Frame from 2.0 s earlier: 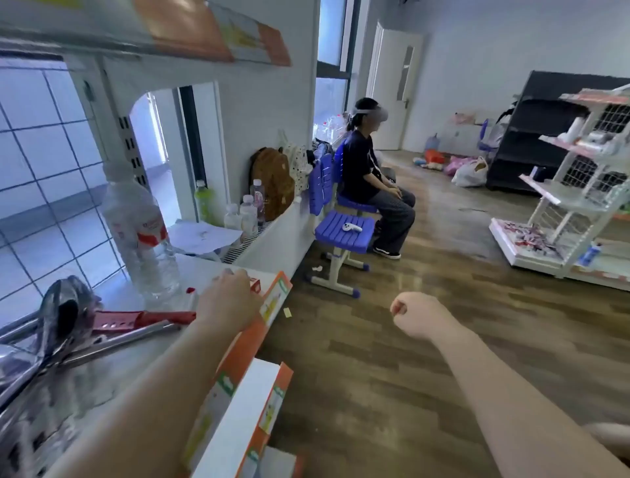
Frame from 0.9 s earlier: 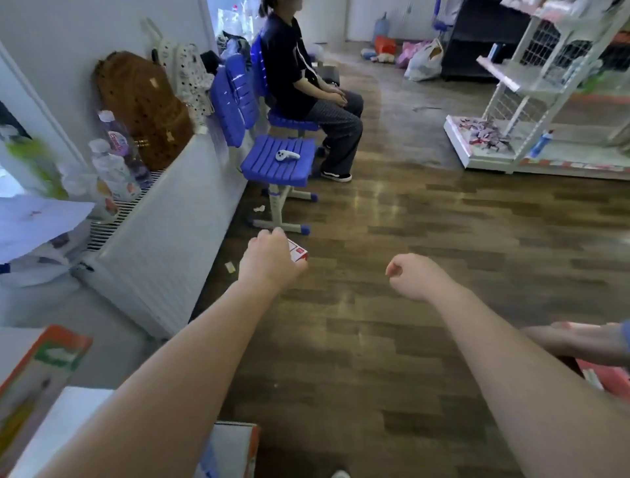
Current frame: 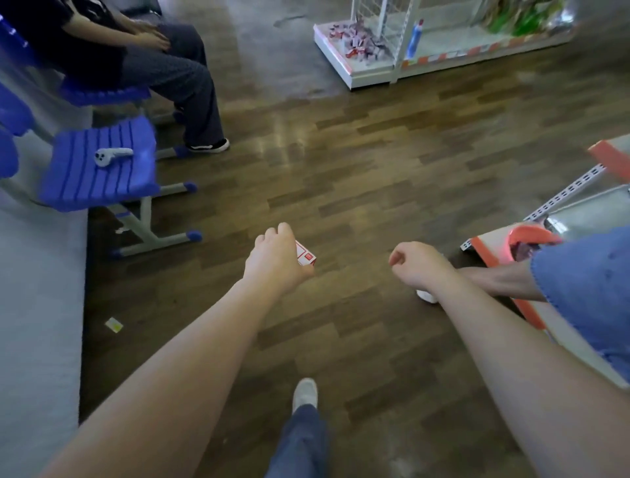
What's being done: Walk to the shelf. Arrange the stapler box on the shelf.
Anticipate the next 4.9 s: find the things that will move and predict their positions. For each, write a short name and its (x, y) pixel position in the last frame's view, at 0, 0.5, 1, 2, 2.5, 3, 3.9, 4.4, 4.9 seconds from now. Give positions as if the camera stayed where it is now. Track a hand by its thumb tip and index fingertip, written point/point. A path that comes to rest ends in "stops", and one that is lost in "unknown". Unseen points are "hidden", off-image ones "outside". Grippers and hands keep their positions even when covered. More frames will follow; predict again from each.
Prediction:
red and white staple box: (303, 254) (305, 160) (317, 77) outside outside outside outside outside outside
left hand: (312, 259)/(289, 234) (312, 164)/(294, 144) (324, 79)/(307, 68) outside outside outside outside outside outside
right hand: (397, 261)/(388, 262) (383, 169)/(377, 172) (388, 90)/(381, 93) (356, 5)/(352, 10) outside outside outside outside outside

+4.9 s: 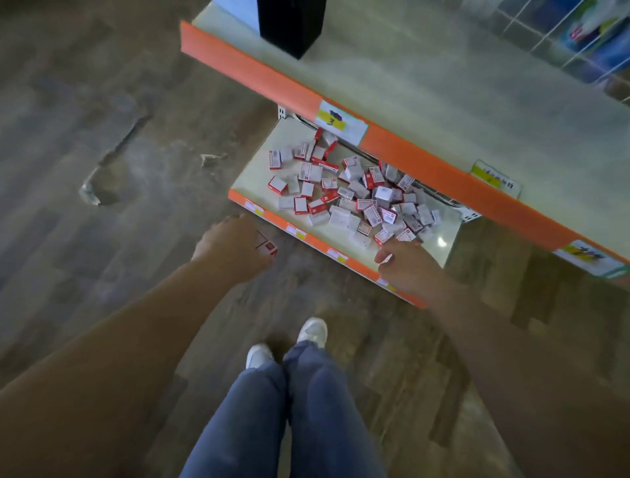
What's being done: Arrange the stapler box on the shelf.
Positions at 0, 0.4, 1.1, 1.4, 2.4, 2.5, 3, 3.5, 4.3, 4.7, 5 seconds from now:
red and white staple box: (265, 245) (315, 218) (333, 200) (344, 200) stops
red and white staple box: (386, 259) (386, 259) (386, 259) (386, 259) (386, 259) (386, 259) (386, 259) (386, 259) (386, 254) (379, 253) (367, 249)
left hand: (272, 252)/(249, 228) (319, 223)/(314, 195) (333, 206)/(329, 192) (346, 204)/(338, 196) (339, 236)/(341, 235) (337, 247)/(339, 245) (358, 254)/(359, 252) (369, 241)/(372, 238) (360, 242)/(363, 240) (358, 238)/(361, 234) (363, 243)/(367, 234)
right hand: (383, 261)/(373, 259) (390, 246)/(383, 244) (381, 229)/(376, 226) (377, 227)/(373, 228) (377, 253)/(373, 251) (376, 258)/(374, 255) (380, 276)/(380, 274) (406, 273)/(405, 268) (377, 258)/(396, 250) (375, 257)/(387, 245) (366, 255)/(375, 238)

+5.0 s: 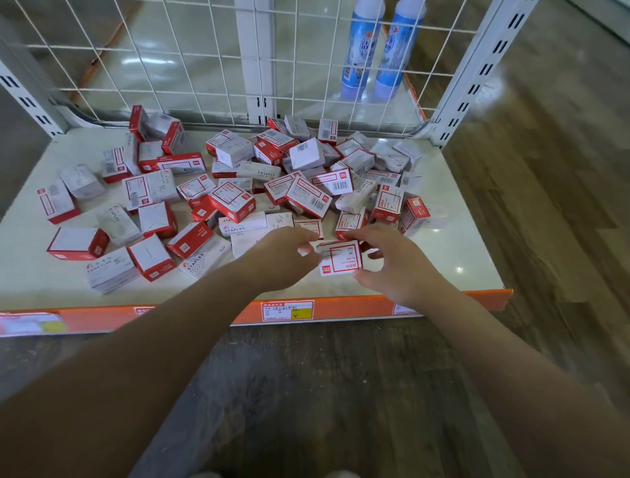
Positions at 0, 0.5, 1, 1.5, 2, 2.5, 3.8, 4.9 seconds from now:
red and white staple box: (340, 257) (334, 251) (341, 233) (338, 251) (331, 242) (289, 239) (2, 282) outside
left hand: (324, 249)/(320, 232) (326, 247)/(322, 243) (327, 234)/(328, 233) (320, 238)/(325, 234) (309, 247)/(310, 249) (261, 246)/(258, 235) outside (2, 285)/(29, 265)
right hand: (345, 269)/(340, 227) (340, 266)/(338, 240) (339, 243)/(338, 236) (346, 244)/(348, 242) (337, 257)/(341, 223) (299, 252)/(305, 220) (29, 286)/(46, 251) (79, 244)/(89, 232)

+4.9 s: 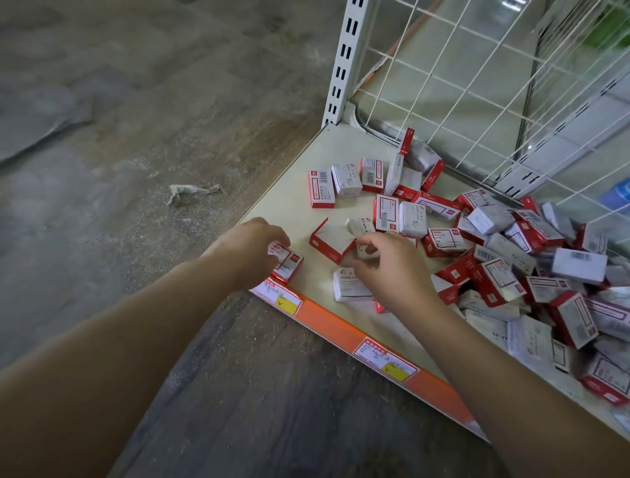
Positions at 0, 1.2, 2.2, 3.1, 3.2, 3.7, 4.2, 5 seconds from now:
red and white staple box: (333, 239) (370, 259) (369, 272) (378, 268) (379, 269) (373, 271) (384, 255) (369, 277)
left hand: (275, 249)/(292, 239) (364, 262)/(361, 231) (357, 255)/(355, 259) (367, 264)/(371, 243) (370, 267)/(372, 250) (371, 259)/(358, 261) (366, 268)/(355, 242) (338, 274)/(341, 240)
right hand: (350, 249)/(353, 238) (391, 248)/(384, 244) (382, 284)/(379, 235) (385, 273)/(393, 259) (384, 273)/(392, 257) (369, 292)/(374, 262) (389, 278)/(388, 242) (371, 295)/(383, 260)

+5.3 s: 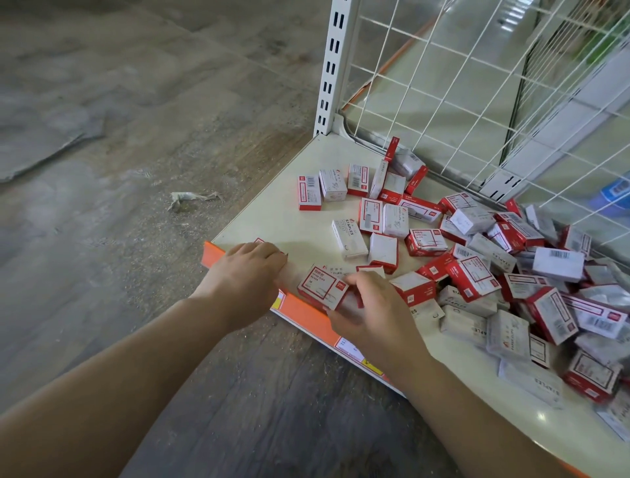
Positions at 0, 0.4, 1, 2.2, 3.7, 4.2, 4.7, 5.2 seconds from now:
red and white staple box: (259, 243) (270, 257) (269, 255) hidden (262, 254) stops
red and white staple box: (323, 287) (318, 265) (300, 272) stops
white staple box: (335, 273) (335, 273) (335, 273) (339, 247) (393, 285) (395, 333) (367, 317) (369, 318)
left hand: (282, 268)/(294, 248) (272, 266)/(285, 243) (273, 268)/(285, 244) (283, 264)/(288, 260) (367, 277)/(366, 252) (367, 298)/(379, 271) (357, 303)/(370, 282) (365, 303)/(376, 288)
right hand: (321, 302)/(336, 276) (317, 283)/(337, 261) (301, 281)/(318, 261) (354, 252)/(354, 224) (383, 300)/(395, 264) (386, 338)/(404, 319) (363, 325)/(374, 293) (377, 319)/(381, 297)

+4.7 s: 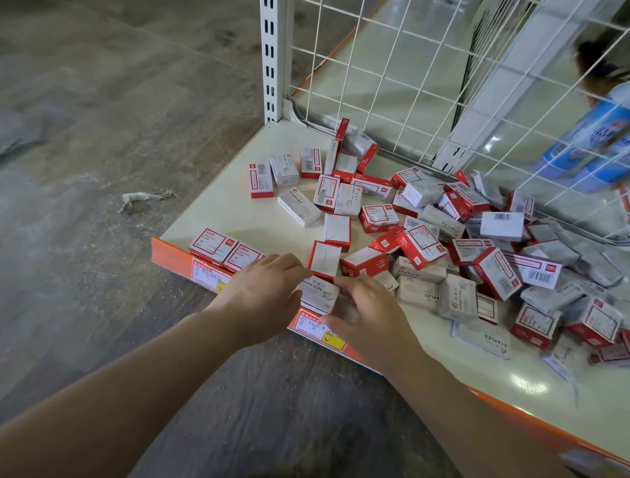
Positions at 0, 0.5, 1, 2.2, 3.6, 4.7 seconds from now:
red and white staple box: (324, 260) (324, 260) (324, 260) (304, 245) (308, 251) (304, 239)
left hand: (308, 281)/(321, 260) (315, 280)/(327, 266) (277, 252)/(287, 238) (271, 244)/(281, 229) (312, 255)/(314, 226) (285, 231)/(283, 254)
right hand: (315, 303)/(326, 271) (327, 294)/(332, 273) (335, 256)/(335, 226) (299, 253)/(310, 222) (310, 256)/(317, 224) (307, 259)/(313, 225)

